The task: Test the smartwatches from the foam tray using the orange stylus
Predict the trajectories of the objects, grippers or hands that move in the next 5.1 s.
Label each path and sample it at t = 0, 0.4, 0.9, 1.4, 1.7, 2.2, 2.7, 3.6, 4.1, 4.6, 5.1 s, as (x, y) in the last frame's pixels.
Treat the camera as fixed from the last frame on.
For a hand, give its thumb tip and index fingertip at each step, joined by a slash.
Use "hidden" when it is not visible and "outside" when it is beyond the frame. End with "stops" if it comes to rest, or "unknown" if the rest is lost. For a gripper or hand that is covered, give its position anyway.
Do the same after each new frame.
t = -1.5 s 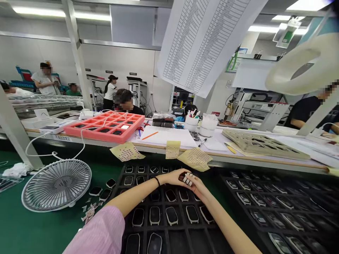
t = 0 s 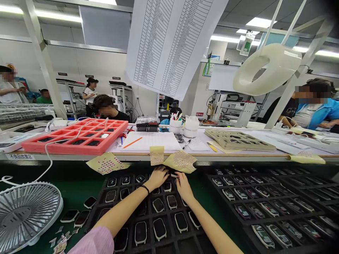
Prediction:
stack of silver smartwatches: hidden hidden hidden (157, 187) (142, 188) (139, 188) (128, 191) (127, 191) (125, 193) (113, 187) (106, 190)
left hand: (170, 175)/(170, 173) (171, 185)/(171, 178) (167, 188)/(166, 184) (156, 194)/(159, 183) (140, 195)/(145, 185) (138, 196)/(142, 184) (125, 202)/(132, 194) (126, 199)/(130, 193) (126, 201)/(129, 192) (114, 195)/(119, 187) (103, 196)/(112, 188)
right hand: (179, 179)/(174, 173) (175, 181)/(171, 174) (175, 181)/(172, 175) (165, 193)/(163, 195) stops

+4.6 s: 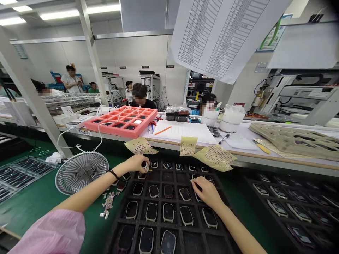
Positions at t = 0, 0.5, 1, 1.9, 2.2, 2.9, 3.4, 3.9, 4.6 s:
stack of silver smartwatches: (145, 166) (139, 167) (142, 172) (166, 186) (166, 186) (171, 179) (146, 167) (143, 171) (149, 169)
left hand: (145, 173)/(149, 167) (136, 171)/(143, 167) (138, 178)/(146, 173) (167, 182)/(173, 177) (167, 180)/(171, 179) (167, 168)/(176, 171) (154, 164)/(154, 162) (140, 179)/(148, 173) (151, 176)/(155, 165)
right hand: (194, 183)/(191, 185) (194, 182)/(191, 185) (194, 183)/(191, 185) (178, 191)/(170, 183) (176, 189)/(169, 183) (174, 184)/(170, 168) (173, 186)/(169, 170) (173, 184)/(167, 177) (172, 181)/(170, 177)

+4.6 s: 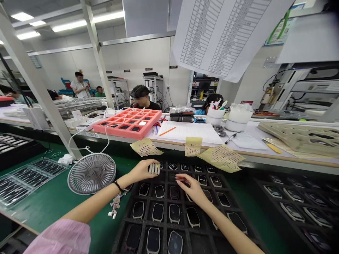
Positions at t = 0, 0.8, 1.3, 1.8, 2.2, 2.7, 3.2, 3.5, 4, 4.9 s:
stack of silver smartwatches: (154, 169) (184, 188) (191, 182) stops
smartwatch with black screen: hidden hidden (168, 173) (169, 177) (176, 183) (174, 186) (175, 186) (174, 179) stops
left hand: (156, 175)/(160, 164) (189, 196)/(192, 181) (168, 166)/(174, 164) (171, 170)/(174, 162) (177, 188)/(186, 178) (175, 189)/(184, 182) (174, 188)/(183, 182) (173, 182)/(180, 172) (176, 181)/(181, 172) (176, 180)/(182, 173)
right hand: (177, 181)/(175, 177) (180, 187)/(180, 183) (186, 179)/(185, 175) (184, 182)/(184, 176) stops

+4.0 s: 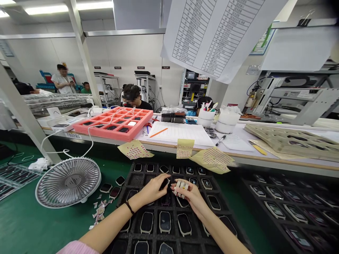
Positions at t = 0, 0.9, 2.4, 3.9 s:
stack of silver smartwatches: (182, 188) (183, 188) (165, 186) hidden
smartwatch with black screen: (165, 184) (165, 184) (151, 183) hidden
left hand: (167, 187)/(173, 177) (167, 186)/(173, 177) (151, 192)/(156, 172) (151, 188)/(158, 179)
right hand: (176, 188)/(176, 181) (177, 188)/(176, 181) (159, 184)/(160, 179) (164, 194)/(162, 179)

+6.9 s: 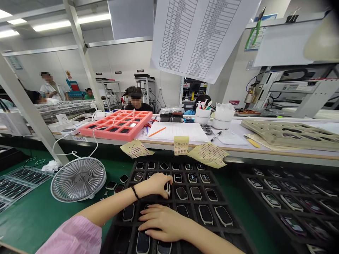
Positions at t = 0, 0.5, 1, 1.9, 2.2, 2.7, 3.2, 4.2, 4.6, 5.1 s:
stack of silver and purple smartwatches: (167, 188) (186, 193) (181, 188) (172, 179) (171, 183) (172, 185) (178, 181) (174, 185) stops
smartwatch with black screen: hidden hidden hidden hidden hidden hidden (158, 173) (163, 177) (167, 185) (168, 187)
left hand: (167, 197)/(172, 184) (186, 203)/(186, 191) unknown
right hand: (148, 234)/(138, 233) (152, 233)/(144, 226) (191, 173)/(186, 170) (178, 171)/(175, 169) (173, 181)/(171, 179) (170, 181)/(170, 178) (174, 176)/(172, 174) (169, 181)/(167, 177) (170, 181)/(169, 172) (169, 181)/(170, 169)

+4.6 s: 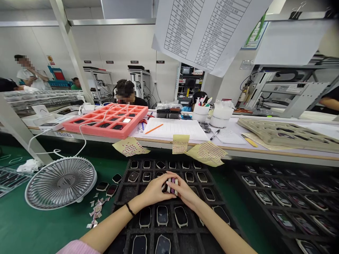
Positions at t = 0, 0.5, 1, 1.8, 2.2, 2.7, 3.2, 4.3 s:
stack of silver and purple smartwatches: (173, 186) (172, 187) (171, 188) (176, 180) (177, 180) (175, 181) stops
smartwatch with black screen: (165, 187) (165, 188) (164, 188) (159, 179) (156, 179) (156, 177) (160, 175) (157, 169)
left hand: (175, 198)/(177, 177) (173, 195)/(177, 179) (172, 194)/(176, 179) (162, 181)/(168, 175) (157, 183)/(159, 177) (158, 180)/(161, 174) (163, 179)/(161, 175) (154, 166)/(150, 169)
right hand: (168, 183)/(167, 173) (167, 183)/(167, 170) (170, 182)/(166, 177) (174, 176)/(172, 173) (174, 176)/(173, 172) (172, 178)/(172, 173) (170, 181)/(170, 175) (170, 181)/(169, 175)

